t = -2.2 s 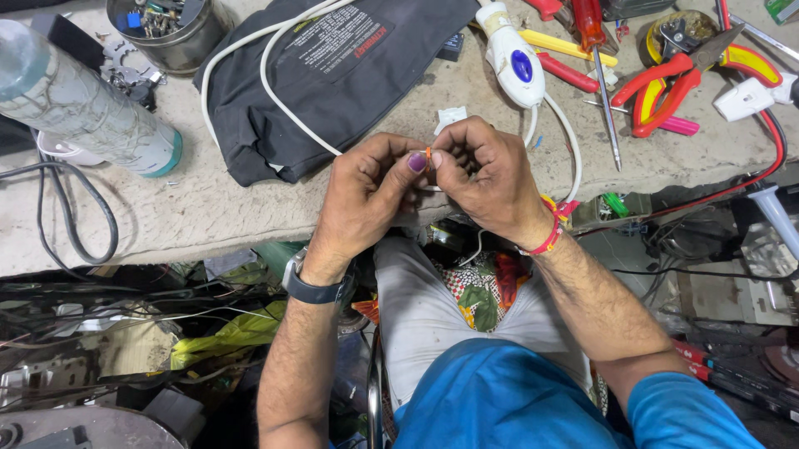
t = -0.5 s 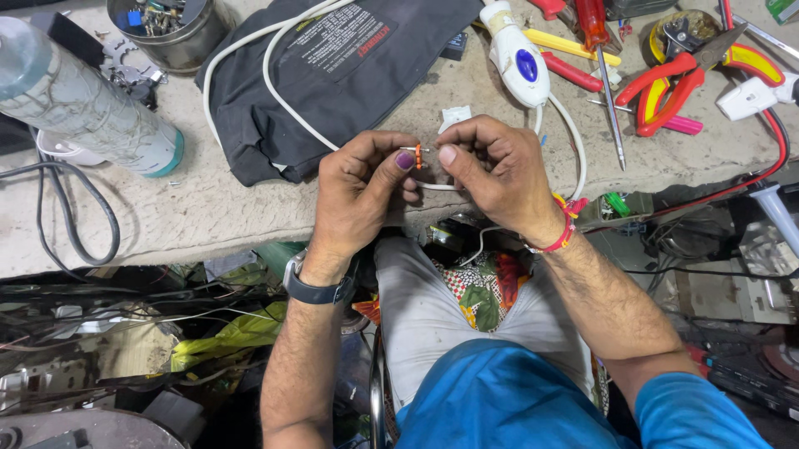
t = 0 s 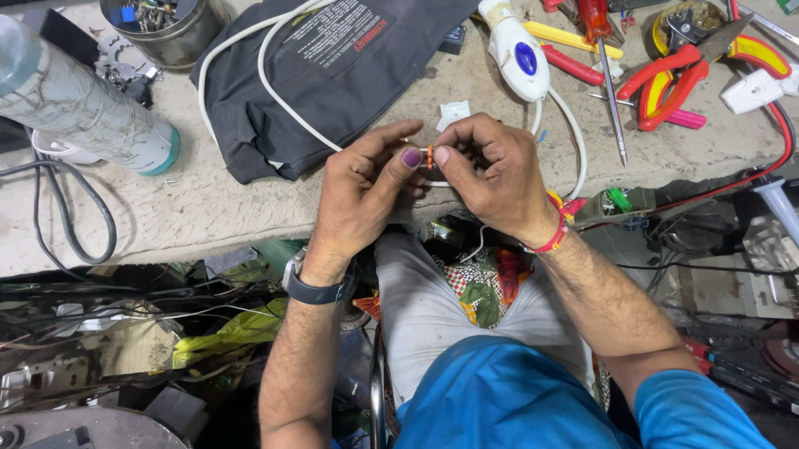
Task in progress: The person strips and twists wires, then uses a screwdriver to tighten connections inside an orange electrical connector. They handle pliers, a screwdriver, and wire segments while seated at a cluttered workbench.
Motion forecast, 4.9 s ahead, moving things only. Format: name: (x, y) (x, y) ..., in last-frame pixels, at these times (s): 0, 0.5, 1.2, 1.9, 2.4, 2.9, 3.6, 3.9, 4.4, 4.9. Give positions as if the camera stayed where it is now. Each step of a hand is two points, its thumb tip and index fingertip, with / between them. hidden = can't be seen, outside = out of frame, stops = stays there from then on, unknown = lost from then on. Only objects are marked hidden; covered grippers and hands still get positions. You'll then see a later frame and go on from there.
orange two-pin connector: (428, 156) (433, 153) (422, 143) (402, 158) hidden hidden (397, 148) (397, 148) (394, 133) (414, 165)
white power cord: (582, 165) (582, 165) (582, 165) (582, 165) (552, 222) (555, 235) (601, 224) (646, 216) (694, 195) (676, 185)
left hand: (412, 156)/(419, 136) (412, 152)/(421, 148) (406, 143)/(412, 138) (385, 151)/(386, 144) (366, 172)/(360, 174) (457, 295)/(456, 274) (481, 309)/(473, 301) (381, 183)/(382, 168) (397, 144)/(400, 126) (402, 163)/(429, 146)
right hand: (441, 152)/(445, 145) (444, 149)/(448, 144) (439, 144)/(441, 125) (661, 179)/(654, 181) (483, 261)/(497, 245) (528, 261)/(514, 259) (461, 283)/(458, 266) (504, 250)/(506, 237) (494, 170)/(498, 156) (437, 164)/(442, 157)

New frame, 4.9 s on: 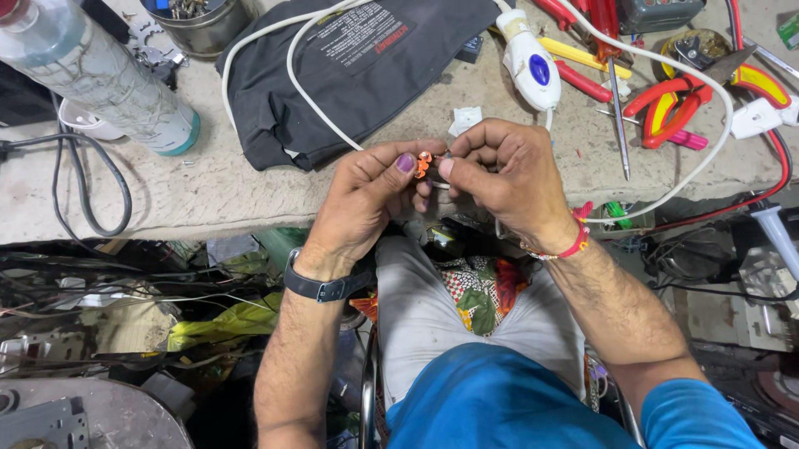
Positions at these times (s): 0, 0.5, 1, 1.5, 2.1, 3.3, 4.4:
orange two-pin connector: (423, 165) (430, 166) (432, 168) (433, 170) (438, 172) hidden (395, 150)
white power cord: (668, 197) (664, 194) (659, 196) (663, 193) (666, 195) (657, 198) (643, 207)
left hand: (413, 160)/(439, 147) (418, 162)/(442, 151) (422, 166)/(443, 153) (424, 168)/(446, 153) (434, 175)/(449, 155) (405, 147)/(406, 117) (317, 162)/(322, 164)
right hand: (445, 165)/(451, 159) (445, 168)/(452, 163) (447, 170)/(456, 164) (447, 173)/(454, 166) (447, 174)/(454, 168) (456, 177)/(466, 154) (449, 204)/(474, 165)

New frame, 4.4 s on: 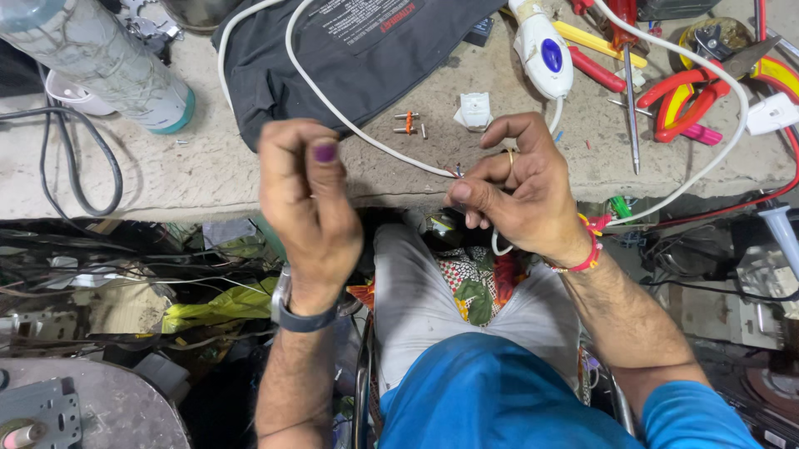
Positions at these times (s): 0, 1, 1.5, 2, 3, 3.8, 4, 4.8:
left hand: (332, 130)/(337, 133) (391, 173)/(400, 184) (446, 228)/(458, 206) (446, 223)/(452, 208) (454, 234)/(449, 218) (453, 240)/(442, 232) (450, 241)/(434, 235) (449, 251)/(455, 231)
right hand: (466, 183)/(494, 144) (468, 218)/(474, 209) (476, 222)/(481, 214) (472, 221)/(471, 216) (476, 233)/(482, 225) (469, 240)/(469, 230) (462, 253)/(465, 238) (474, 241)/(476, 238)

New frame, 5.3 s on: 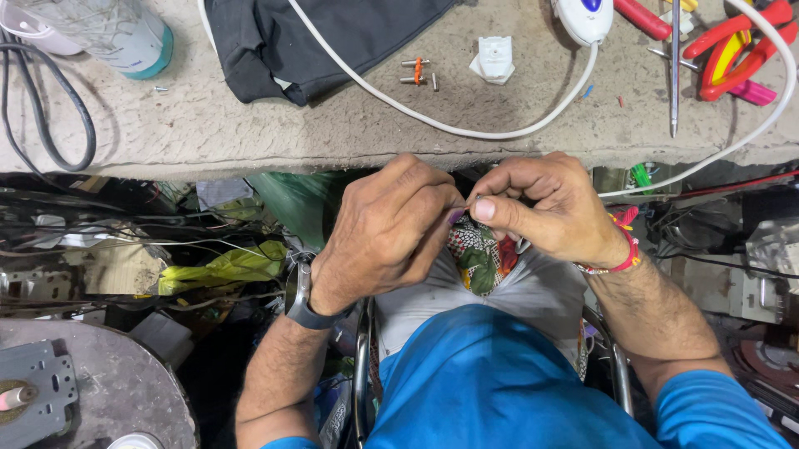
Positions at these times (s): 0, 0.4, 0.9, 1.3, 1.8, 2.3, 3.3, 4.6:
orange two-pin connector: (417, 71) (417, 71) (417, 71) (430, 67) (460, 81) (467, 100) (476, 105) hidden
white power cord: (705, 162) (703, 165) (713, 162) (742, 149) (761, 147) (745, 146) (736, 151) (733, 149)
left hand: (452, 216)/(453, 197) (442, 220)/(458, 186) (449, 208)/(456, 185) (428, 95)/(439, 51) (450, 92)/(477, 64) (458, 114)/(484, 80) (467, 119)/(494, 84) (478, 127)/(486, 94)
right hand: (480, 207)/(476, 207) (486, 185)/(483, 195) (478, 192)/(471, 190) (527, 144)/(529, 132) (523, 113)/(526, 105) (503, 109)/(509, 111) (501, 111)/(506, 110) (503, 130)/(512, 125)

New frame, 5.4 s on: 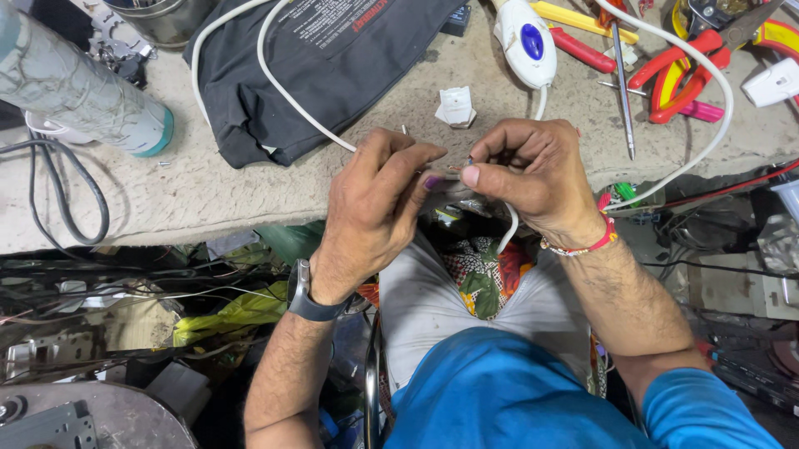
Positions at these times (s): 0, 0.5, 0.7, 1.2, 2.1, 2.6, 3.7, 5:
orange two-pin connector: hidden hidden hidden (420, 158) (429, 150) (437, 156) (447, 165) (450, 172)
left hand: (431, 178)/(435, 150) (435, 188)/(444, 168) (441, 185)/(446, 162) (415, 170)/(425, 135) (427, 164)/(424, 137) (434, 166)/(426, 143) (437, 176)/(436, 159) (428, 188)/(440, 170)
right hand: (469, 174)/(474, 167) (468, 179)/(472, 168) (469, 177)/(473, 166) (468, 172)/(475, 165) (467, 160)/(479, 158) (460, 159)/(476, 161) (461, 166)/(468, 164) (464, 176)/(471, 169)

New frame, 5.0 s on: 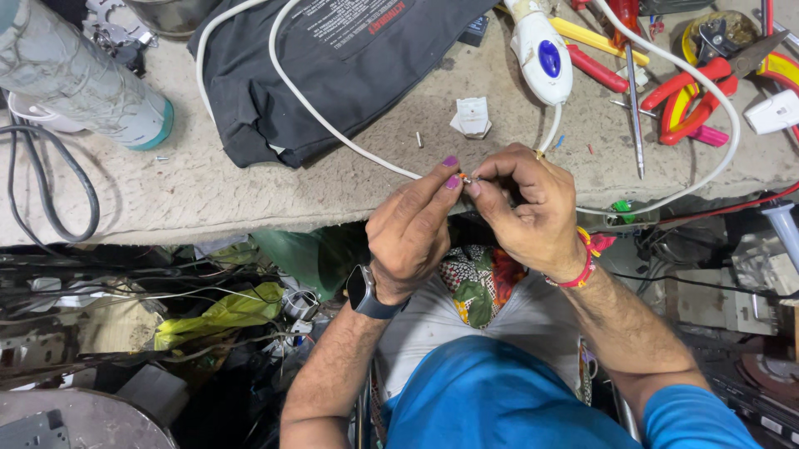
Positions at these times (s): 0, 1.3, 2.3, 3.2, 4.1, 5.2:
orange two-pin connector: (463, 180) (460, 162) (440, 171) (437, 175) (430, 178) (439, 175)
white power cord: (680, 193) (714, 211) (634, 215) (636, 211) (643, 193) (643, 196)
red-handled screwdriver: (629, 56) (629, 56) (628, 65) hidden (623, 125) (612, 174)
left hand: (438, 195)/(454, 177) (464, 167)/(466, 147) (443, 178)/(436, 160) (444, 184)/(441, 169) (432, 184)/(430, 168) (431, 182)/(431, 164)
right hand: (473, 183)/(481, 176) (504, 191)/(511, 169) (614, 33)/(631, 51) outside (502, 161)/(531, 148) (488, 170)/(507, 157)

